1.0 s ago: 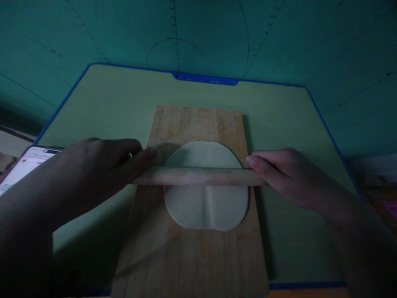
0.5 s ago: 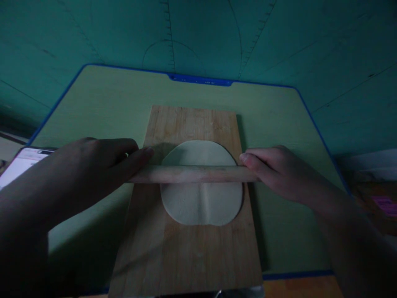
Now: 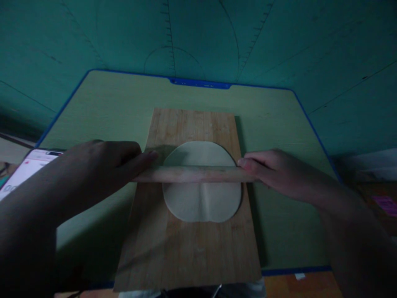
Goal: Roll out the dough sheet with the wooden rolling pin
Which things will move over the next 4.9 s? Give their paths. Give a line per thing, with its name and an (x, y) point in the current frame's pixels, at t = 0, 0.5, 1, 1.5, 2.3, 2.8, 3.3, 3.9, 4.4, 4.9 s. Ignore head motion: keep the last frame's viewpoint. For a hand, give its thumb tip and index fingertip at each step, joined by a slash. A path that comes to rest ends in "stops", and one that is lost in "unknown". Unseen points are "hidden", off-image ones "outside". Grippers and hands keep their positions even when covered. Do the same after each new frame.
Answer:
wooden rolling pin: (195, 174) (199, 194) (197, 187) (197, 185) (198, 181) (193, 183) (194, 143) (199, 124) (142, 92) (139, 98)
left hand: (153, 155)/(129, 174) (150, 199)/(127, 189) (157, 178)/(141, 181) (160, 181)/(140, 180) (157, 179)/(136, 181) (194, 184)/(185, 166) (186, 125)/(178, 121) (173, 145)/(176, 143) (141, 107)/(156, 120) (136, 107)/(154, 119)
right hand: (234, 161)/(251, 180) (238, 212)/(263, 214) (234, 200)/(254, 202) (232, 197)/(254, 202) (243, 182)/(258, 189) (201, 185)/(212, 145) (210, 118)/(215, 109) (280, 149)/(258, 122) (177, 173)/(177, 153) (168, 228)/(171, 170)

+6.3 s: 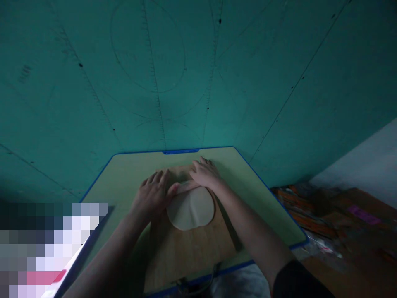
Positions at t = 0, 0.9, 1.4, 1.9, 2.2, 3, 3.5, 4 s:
wooden rolling pin: (182, 188) (188, 195) (185, 182) (185, 187) (189, 198) (189, 200) (193, 207) (194, 213)
left hand: (176, 184)/(168, 171) (180, 200)/(179, 192) (174, 170)/(168, 160) (178, 182)/(177, 172) (179, 210)/(179, 196) (177, 190)/(175, 182) (181, 205)/(182, 197) (185, 211)/(180, 198)
right hand: (191, 170)/(193, 165) (202, 180)/(202, 169) (196, 163)/(201, 151) (195, 174)/(198, 166) (197, 193)/(202, 178) (199, 198)/(200, 181) (207, 220)/(205, 195) (212, 228)/(207, 202)

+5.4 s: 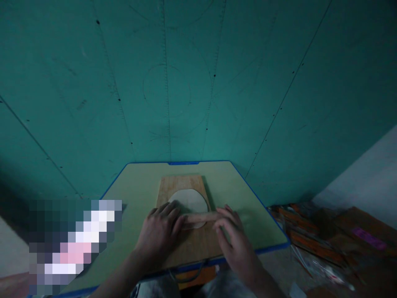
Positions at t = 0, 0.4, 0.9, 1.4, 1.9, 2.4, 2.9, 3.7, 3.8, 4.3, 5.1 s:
wooden rolling pin: (195, 219) (194, 218) (195, 218) (195, 219) (193, 219) (191, 213) (190, 217) (189, 218) (188, 219) (189, 218) (189, 224)
left hand: (182, 216)/(181, 216) (181, 216)/(183, 215) (183, 217)/(183, 215) (183, 218)/(183, 213) (186, 220)/(182, 207) (186, 209)/(181, 204) (186, 217)/(183, 211) (180, 210)/(178, 212) (182, 218)/(180, 216) (182, 223)/(181, 203) (184, 227)/(180, 212)
right hand: (218, 228)/(210, 228) (200, 180)/(198, 184) (192, 176)/(191, 178) (193, 178)/(192, 180) (205, 202)/(199, 198) (200, 192)/(198, 195) (199, 202)/(197, 204) (200, 202)/(197, 202) (200, 203)/(200, 199) (198, 202)/(198, 195) (195, 218)/(196, 204)

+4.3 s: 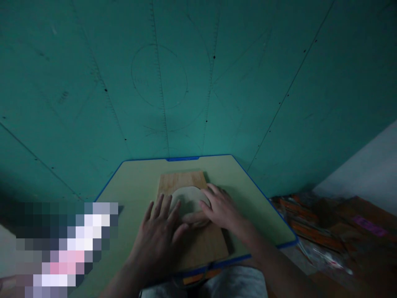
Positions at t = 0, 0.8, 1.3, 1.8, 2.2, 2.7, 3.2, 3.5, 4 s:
wooden rolling pin: (190, 219) (191, 225) (190, 232) (190, 218) (190, 217) (190, 208) (188, 210) (188, 212) (187, 207)
left hand: (183, 224)/(182, 203) (186, 229)/(181, 212) (187, 239)/(184, 217) (186, 226)/(181, 206) (187, 223)/(178, 202) (179, 201)/(178, 193) (170, 197)/(171, 202) (167, 201)/(170, 207) (168, 191)/(168, 197)
right hand: (200, 201)/(200, 193) (197, 219)/(198, 203) (198, 240)/(197, 213) (194, 195)/(198, 192) (200, 192)/(200, 184) (198, 182)/(196, 183) (200, 188)/(197, 191) (201, 190)/(198, 193) (199, 182)/(197, 185)

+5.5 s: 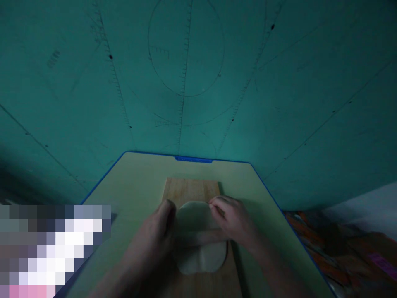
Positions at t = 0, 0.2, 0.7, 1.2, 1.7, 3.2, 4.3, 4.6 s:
wooden rolling pin: (197, 238) (198, 239) (198, 238) (198, 259) (200, 228) (200, 244) (199, 239) (199, 239)
left hand: (173, 219)/(174, 224) (176, 219)/(174, 222) (174, 218)/(181, 218) (190, 275)/(185, 234) (184, 225)/(193, 216) (200, 251)/(188, 211) (200, 244)/(189, 211) (201, 244)/(189, 213)
right hand: (212, 205)/(212, 214) (212, 207)/(211, 215) (215, 202)/(213, 208) (219, 244)/(223, 226) (216, 200)/(218, 192) (212, 250)/(209, 224) (206, 244)/(209, 212) (204, 249)/(206, 213)

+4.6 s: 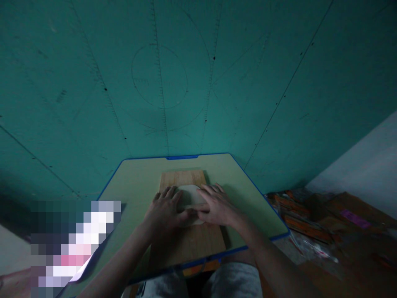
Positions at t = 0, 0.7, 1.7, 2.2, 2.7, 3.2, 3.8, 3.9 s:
left hand: (192, 210)/(182, 194) (192, 209)/(182, 193) (189, 203)/(182, 198) (184, 201)/(181, 201) stops
right hand: (195, 213)/(194, 191) (195, 212)/(197, 193) (193, 211)/(198, 194) (202, 206)/(205, 210) (204, 207)/(202, 211) (202, 210)/(199, 213) stops

